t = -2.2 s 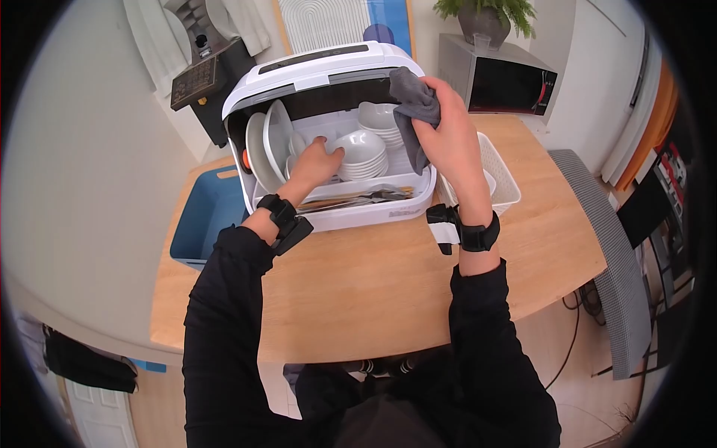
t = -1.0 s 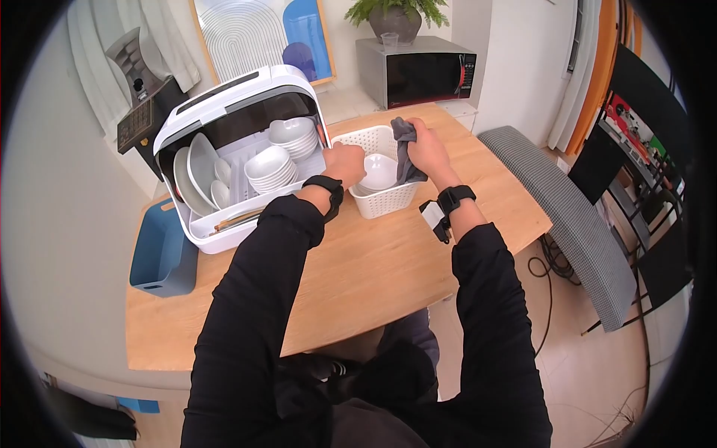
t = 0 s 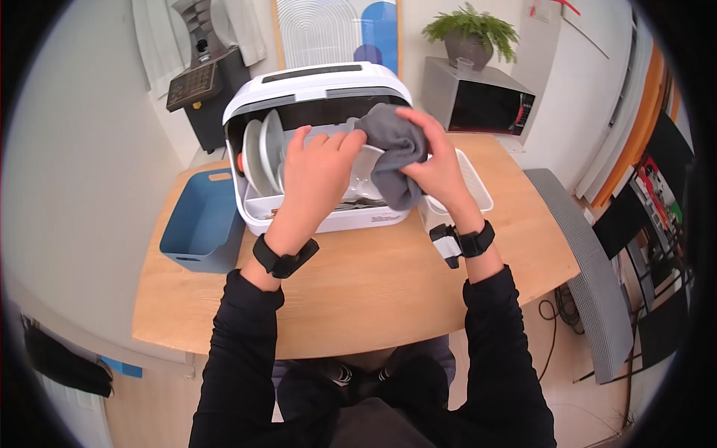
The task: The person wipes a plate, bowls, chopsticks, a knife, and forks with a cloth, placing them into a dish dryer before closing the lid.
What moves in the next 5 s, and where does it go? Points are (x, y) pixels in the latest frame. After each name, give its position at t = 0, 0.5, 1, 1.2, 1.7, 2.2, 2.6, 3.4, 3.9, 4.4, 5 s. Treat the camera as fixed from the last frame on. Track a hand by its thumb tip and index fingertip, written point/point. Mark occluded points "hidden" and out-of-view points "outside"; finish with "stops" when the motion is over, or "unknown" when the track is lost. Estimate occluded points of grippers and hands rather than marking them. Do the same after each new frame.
gray cloth: (397, 151) (344, 156) (325, 160) (345, 149) (345, 152) (328, 159) (346, 152) (329, 156) (345, 148) (347, 144) (318, 144)
small white bowl: (364, 171) (306, 162) (302, 174) (313, 160) (310, 161) (313, 176) (317, 161) (314, 176) (318, 161) (315, 153) (289, 168)
left hand: (354, 147)/(355, 141) (303, 168)/(294, 157) (298, 168)/(298, 157) (304, 175)/(303, 159) (302, 169)/(296, 148) (302, 182)/(310, 163) (305, 172)/(306, 150) (299, 181)/(311, 158) (307, 174)/(301, 170) (292, 154)/(297, 173) (275, 151)/(292, 153)
right hand: (395, 160)/(399, 111) (344, 156)/(345, 122) (334, 169)/(322, 141) (349, 151)/(350, 120) (348, 153)/(346, 122) (338, 168)/(324, 141) (347, 152)/(348, 121) (338, 166)/(327, 138) (351, 157)/(340, 127) (357, 152)/(339, 122) (327, 190)/(302, 168)

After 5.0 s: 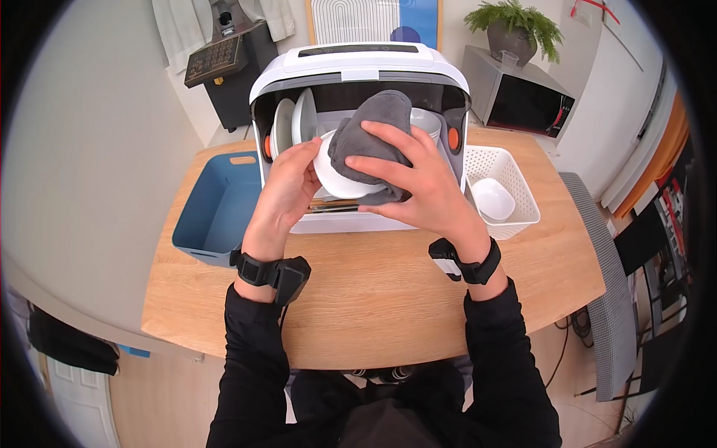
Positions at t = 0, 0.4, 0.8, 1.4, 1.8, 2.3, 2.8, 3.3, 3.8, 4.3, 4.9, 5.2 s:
gray cloth: (373, 137) (371, 139) (428, 125) (406, 201) (407, 189) (406, 165) (394, 140) (368, 167) (383, 170) (383, 183) (380, 199) (434, 154)
small white bowl: (343, 167) (373, 158) (406, 149) (398, 147) (388, 155) (373, 164) (356, 163) (344, 165) (366, 180) (352, 164) (355, 167) (358, 161)
left hand: (315, 139)/(335, 141) (370, 172)/(369, 157) (396, 189)/(394, 176) (364, 182)/(387, 170) (363, 190)/(384, 178) (348, 152)/(345, 141) (314, 138)/(334, 140) (341, 146)/(335, 138) (353, 151)/(352, 157) (342, 145)/(339, 138) (347, 157)/(342, 144) (325, 138)/(328, 143)
right hand: (378, 192)/(354, 165) (373, 171)/(370, 128) (442, 119)/(433, 91) (419, 137)/(386, 138) (419, 133)/(397, 132) (397, 143)/(398, 126) (387, 148)/(402, 114) (359, 178)/(360, 143) (396, 182)/(379, 163) (388, 189)/(371, 163) (384, 201)/(363, 184) (445, 159)/(435, 135)

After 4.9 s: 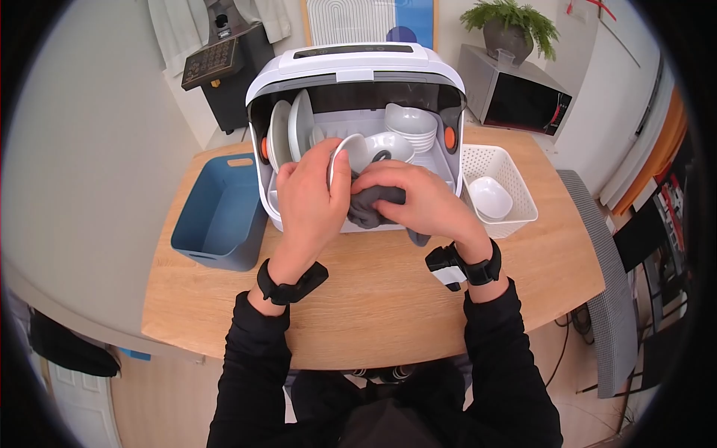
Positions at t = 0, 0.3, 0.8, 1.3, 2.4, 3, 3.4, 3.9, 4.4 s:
gray cloth: (375, 199) (430, 153) (444, 147) (440, 149) (515, 186) (524, 167) (517, 166) (511, 159) (366, 186)
small white bowl: (351, 168) (355, 161) (379, 138) (385, 146) stops
small white bowl: (491, 197) (491, 197) (491, 197) (491, 197) (491, 197) (518, 204) (520, 201) (524, 205) (328, 235)
left hand: (342, 157)/(337, 145) (320, 139)/(324, 144) (350, 122)/(351, 130) (361, 136)/(357, 139) (479, 170)/(478, 167) (473, 200)/(465, 178) (475, 180)/(471, 173) (478, 159)/(477, 146) (325, 179)/(331, 172)
right hand: (379, 201)/(358, 184) (441, 158)/(430, 134) (455, 154)/(446, 133) (449, 155)/(441, 134) (517, 177)/(517, 159) (527, 161)/(534, 142) (525, 163)/(526, 140) (522, 156)/(506, 129) (387, 189)/(360, 155)

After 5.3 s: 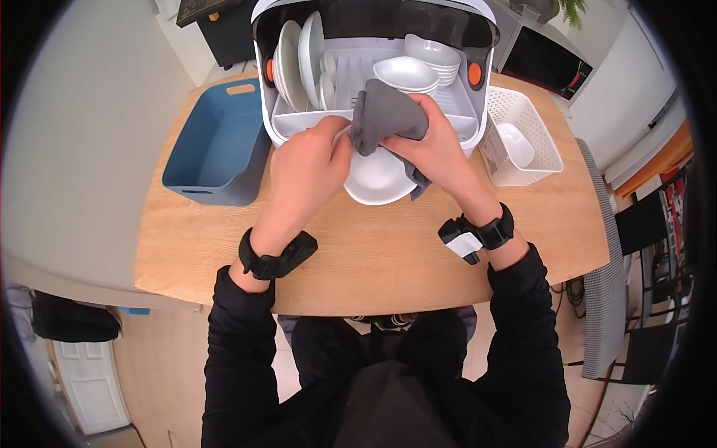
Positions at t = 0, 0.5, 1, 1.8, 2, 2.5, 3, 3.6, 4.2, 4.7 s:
gray cloth: (387, 121) (401, 154) (410, 153) (443, 147) (429, 140) (424, 172) (402, 184) (387, 219) (430, 213) (460, 187)
small white bowl: (376, 170) (387, 205) (387, 207) (409, 187) (397, 226) (409, 215) (396, 255) (404, 292) (386, 260) (408, 268)
left hand: (344, 137)/(343, 127) (356, 179)/(349, 174) (356, 172)/(349, 175) (375, 161)/(366, 165) (365, 166)/(348, 153) (367, 159)/(362, 145) (346, 163)/(353, 171) (357, 184)/(351, 189) (344, 175)/(322, 151) (347, 203)/(377, 189)
right hand: (381, 140)/(396, 102) (395, 166)/(406, 137) (398, 164)/(418, 140) (419, 153)/(439, 130) (410, 159)/(428, 126) (404, 171)/(401, 153) (436, 206)/(416, 173) (403, 246)/(394, 233) (436, 174)/(417, 163) (465, 166)/(449, 156)

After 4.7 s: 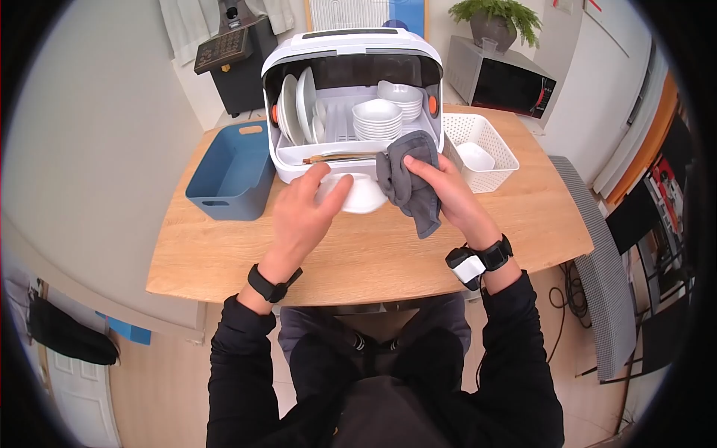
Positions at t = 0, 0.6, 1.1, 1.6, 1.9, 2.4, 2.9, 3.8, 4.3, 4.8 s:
gray cloth: (410, 177) (395, 193) (399, 180) (399, 173) (382, 166) (395, 169) (485, 136) (505, 131) (524, 129) (504, 130)
small white bowl: (354, 193) (372, 223) (375, 203) (371, 194) (361, 186) (357, 141) (374, 101) (381, 108) (371, 107) (371, 107)
left hand: (328, 193)/(346, 177) (360, 212)/(383, 215) (334, 188)/(349, 168) (355, 174)/(362, 176) (348, 170)/(355, 172) (336, 142)/(341, 138) (380, 107)/(381, 106) (407, 119)/(404, 116) (463, 138)/(462, 134) (451, 148)/(444, 146)
right hand: (407, 158)/(401, 158) (384, 174)/(367, 175) (388, 165)/(383, 160) (394, 159)/(393, 144) (380, 174)/(388, 149) (406, 187)/(391, 167) (489, 142)/(488, 123) (504, 130)/(508, 111) (524, 125)/(526, 115) (504, 127)/(506, 113)

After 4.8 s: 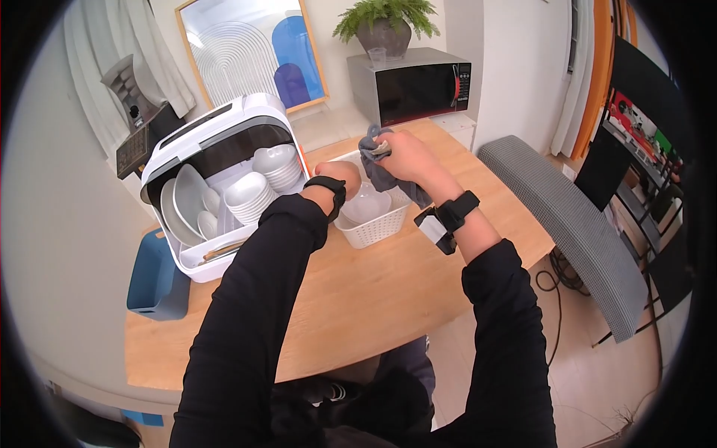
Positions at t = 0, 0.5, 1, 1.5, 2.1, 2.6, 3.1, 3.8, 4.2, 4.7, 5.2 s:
gray cloth: (381, 162) (321, 160) (210, 232) (210, 228) (220, 219) (210, 231) (225, 235) (217, 240) (223, 225) (223, 241) (221, 245)
small white bowl: (365, 203) (286, 198) (181, 247) (184, 234) (191, 226) (188, 233) (202, 240) (191, 258) (191, 244) (200, 259) (202, 260)
left hand: (339, 198)/(334, 197) (266, 178)/(271, 163) (178, 238)/(174, 222) (180, 237)/(181, 221) (191, 236)/(185, 227) (189, 241)/(182, 227) (194, 249)/(194, 231) (182, 253)/(179, 229) (187, 246)/(175, 220) (193, 257)/(190, 231) (195, 249)/(189, 232)
right hand: (378, 161)/(380, 140) (313, 147)/(322, 122) (200, 247)/(196, 203) (209, 232)/(194, 205) (220, 222)/(204, 178) (215, 224)/(189, 192) (231, 240)/(209, 205) (217, 250)/(197, 213) (217, 229)/(208, 190) (223, 252)/(203, 215) (223, 248)/(202, 215)

